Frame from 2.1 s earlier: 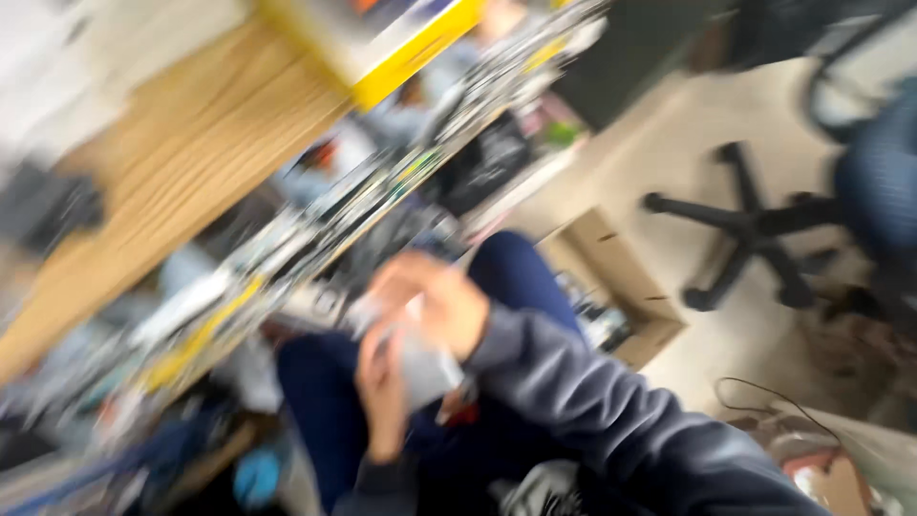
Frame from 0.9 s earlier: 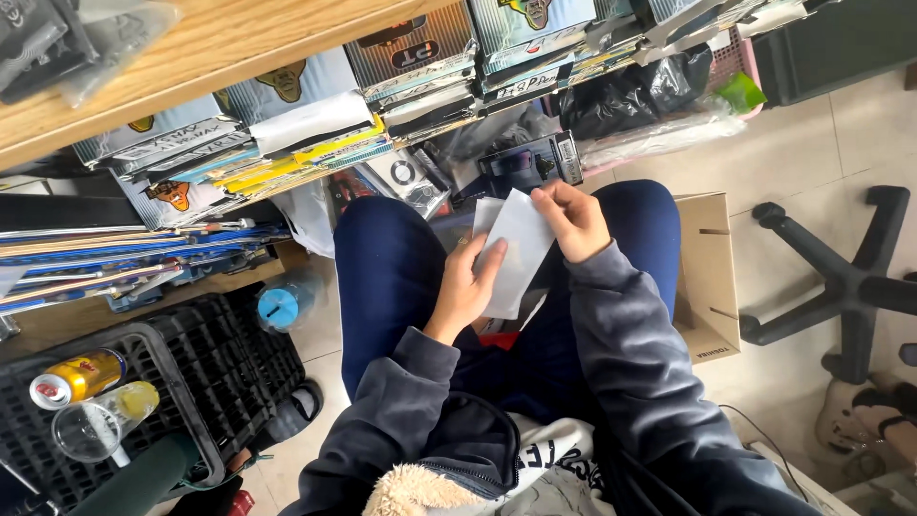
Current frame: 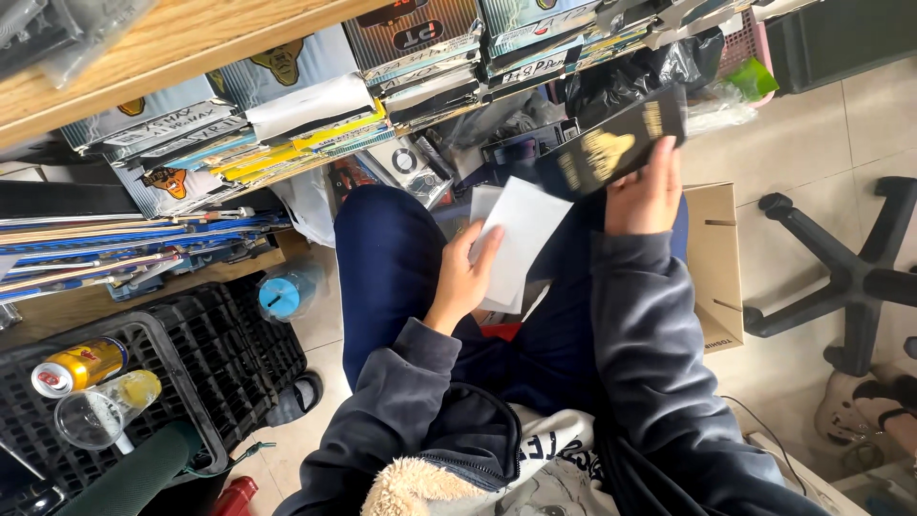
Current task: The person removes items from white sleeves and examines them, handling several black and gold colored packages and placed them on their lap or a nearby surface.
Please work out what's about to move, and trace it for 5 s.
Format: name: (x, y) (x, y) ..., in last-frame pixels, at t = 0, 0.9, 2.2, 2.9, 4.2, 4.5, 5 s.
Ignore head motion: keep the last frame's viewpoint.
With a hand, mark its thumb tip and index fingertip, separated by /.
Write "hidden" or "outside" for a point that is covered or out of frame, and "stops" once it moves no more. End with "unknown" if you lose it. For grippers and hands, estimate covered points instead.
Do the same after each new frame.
white paper sleeve: (519, 238) (497, 256) (496, 258) (486, 253) (473, 249) (469, 250) (481, 254)
white paper sleeve: (484, 218) (478, 249) hidden hidden hidden hidden hidden
black and gold screen protector: (609, 146) (527, 170) (529, 180) (527, 172) (527, 166) (516, 165) (534, 174)
left hand: (502, 228)/(504, 235) (487, 221)/(498, 227) (480, 220)/(492, 226) (466, 215)/(476, 211) (454, 210)/(464, 212) (453, 209)/(464, 218) (465, 213)/(475, 210)
right hand: (645, 131)/(635, 143) (508, 219)/(492, 189) (549, 177)/(553, 128) (527, 211)/(511, 174) (535, 202)/(523, 164) (517, 243)/(490, 218) (555, 177)/(566, 121)

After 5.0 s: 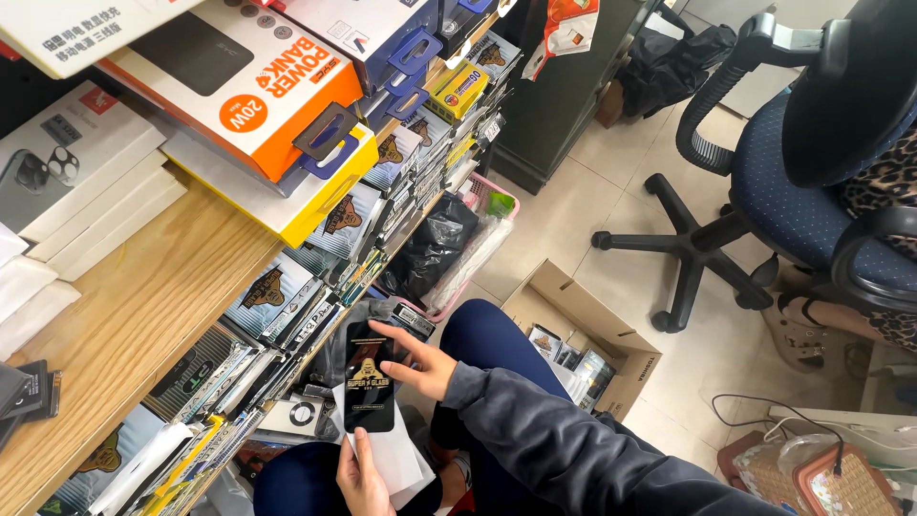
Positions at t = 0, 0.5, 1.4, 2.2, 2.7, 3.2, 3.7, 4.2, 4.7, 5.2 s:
black and gold screen protector: (370, 376) (365, 375) (379, 377) (373, 370) (345, 378) (374, 372) (378, 373) (376, 374) (364, 377) (347, 378)
left hand: (356, 430)/(367, 420) (353, 431)/(367, 425) (364, 429)/(377, 422) (366, 429)/(372, 423) (349, 430)/(361, 420) (362, 427)/(379, 428) (361, 426)/(379, 432) (363, 426)/(382, 435) (366, 433)/(376, 423) (353, 432)/(364, 420)
right hand: (384, 368)/(370, 328) (382, 392)/(357, 375) (382, 388)/(362, 355) (380, 419)/(358, 407) (376, 435)/(352, 427) (388, 360)/(375, 323) (387, 358)/(370, 329) (379, 394)/(357, 375) (375, 415)/(352, 405) (381, 439)/(360, 436)

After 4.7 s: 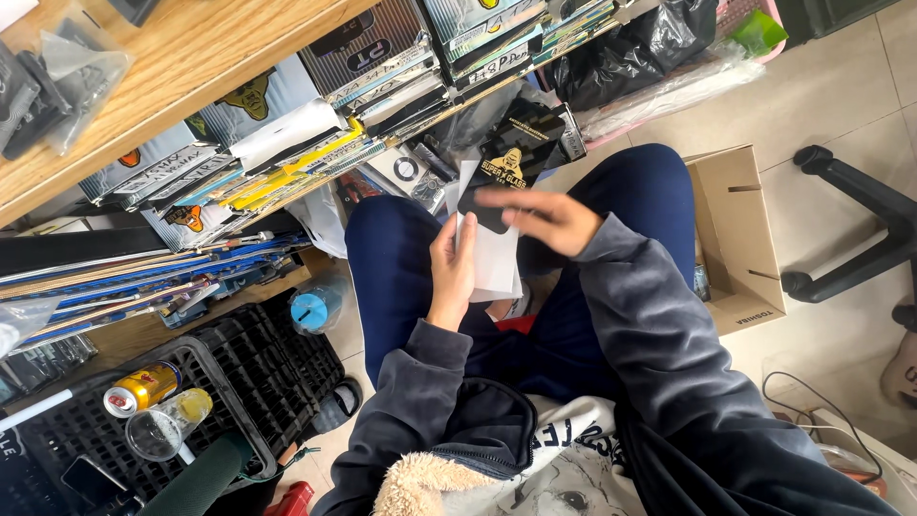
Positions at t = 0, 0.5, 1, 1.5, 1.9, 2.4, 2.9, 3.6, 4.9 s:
white paper sleeve: (491, 251) (484, 253) (497, 253) (498, 266) (498, 296) (485, 332) (482, 333) (491, 320) (496, 320)
black and gold screen protector: (507, 168) (489, 160) (517, 170) (519, 176) (506, 205) (500, 250) (507, 262) (549, 174) hidden
left hand: (470, 223)/(481, 219) (465, 217)/(477, 211) (478, 218)/(490, 222) (484, 230)/(494, 224) (494, 272)/(485, 246) (478, 297)/(480, 283) (488, 312)/(481, 287) (490, 307)/(484, 282) (484, 308)/(492, 292)
right hand: (501, 214)/(479, 191) (495, 240)/(474, 225) (528, 174)/(534, 120) (554, 144)/(577, 98) (519, 190)/(522, 186) (519, 229)/(520, 222) (530, 231)/(531, 222) (591, 181)/(584, 164) (518, 294)/(508, 269)

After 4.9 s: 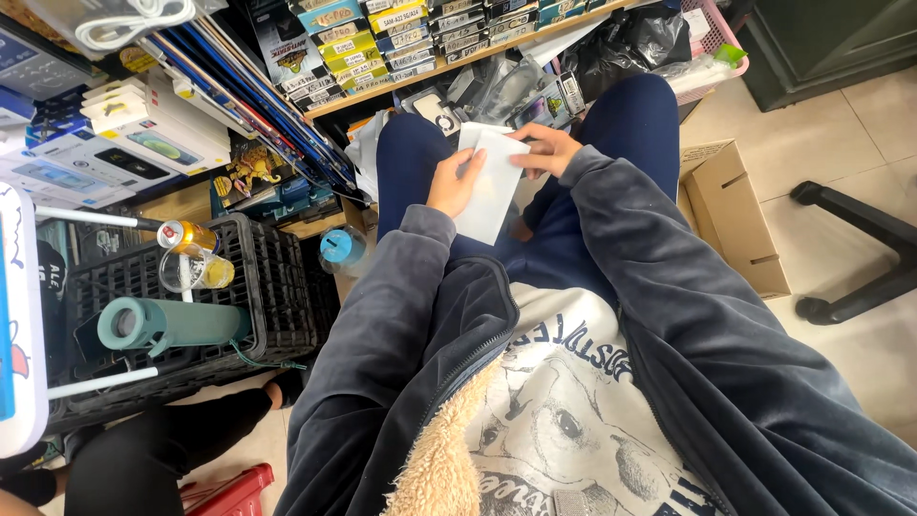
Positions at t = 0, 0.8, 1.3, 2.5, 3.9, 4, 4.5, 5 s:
white paper sleeve: (491, 186) (722, 111) (670, 245) hidden hidden hidden hidden hidden
white paper sleeve: (470, 155) (485, 196) (488, 199) (485, 188) (492, 188) stops
left hand: (482, 152)/(491, 161) (490, 183)/(502, 180) (495, 187)/(511, 180) (498, 178)/(495, 153) (489, 164)/(486, 163) (490, 167)/(483, 164) (503, 177)/(495, 172) (500, 177)/(489, 174)
right hand: (511, 158)/(506, 145) (785, 102)/(801, 80) (684, 255)/(689, 245) (524, 127)/(514, 135) (516, 140)/(517, 147) (511, 148)/(515, 151) (516, 148)/(519, 147) (535, 120)/(539, 122)

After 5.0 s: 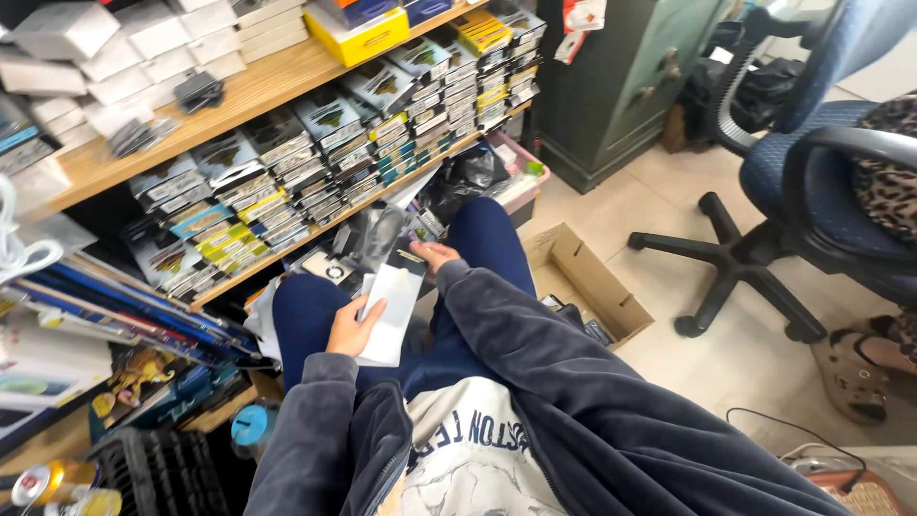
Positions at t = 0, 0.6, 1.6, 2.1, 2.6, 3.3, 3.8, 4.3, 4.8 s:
white paper sleeve: (388, 314) (386, 314) (379, 322) (377, 326) (377, 323) (375, 321) stops
black and gold screen protector: (407, 264) (407, 255) (396, 265) (387, 271) (388, 269) (386, 266) (377, 265) stops
left hand: (389, 301)/(382, 301) (382, 298)/(382, 305) (374, 293)/(373, 289) (371, 294)/(371, 290) (369, 293)/(371, 291) (365, 293)/(370, 295) (361, 292)/(367, 296) (357, 292)/(360, 293) (359, 289)/(362, 288)
right hand: (409, 248)/(414, 248) (406, 250)/(413, 257) (401, 255)/(409, 226) (387, 268)/(385, 243) (385, 282)/(376, 260) (394, 262)/(395, 236) (382, 293)/(370, 280) (383, 306)/(368, 296) (387, 286)/(378, 262)

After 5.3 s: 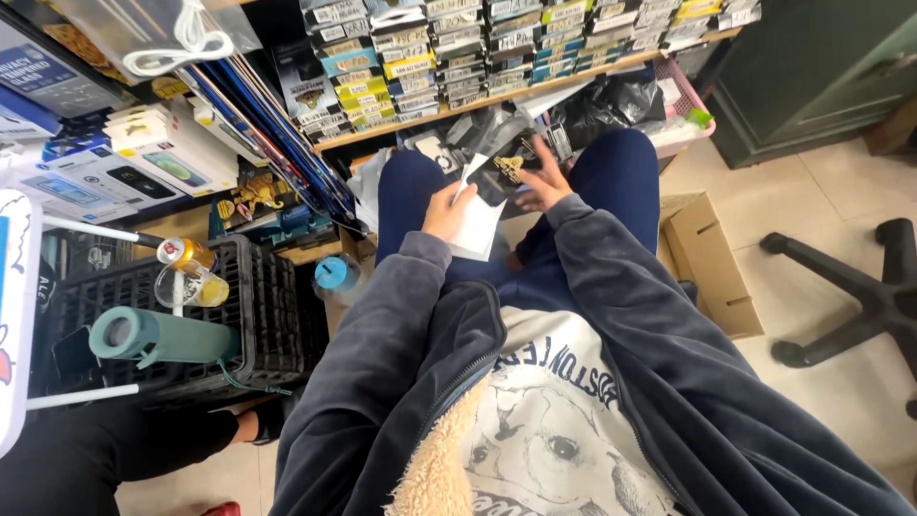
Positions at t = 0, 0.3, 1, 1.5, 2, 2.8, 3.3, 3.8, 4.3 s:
right hand: (517, 173)/(530, 144) (508, 182)/(507, 159) (523, 169)/(541, 135) (519, 168)/(533, 138) (503, 183)/(499, 164) (509, 175)/(511, 153) (486, 216)/(475, 190) (505, 178)/(520, 145) (520, 168)/(540, 137)

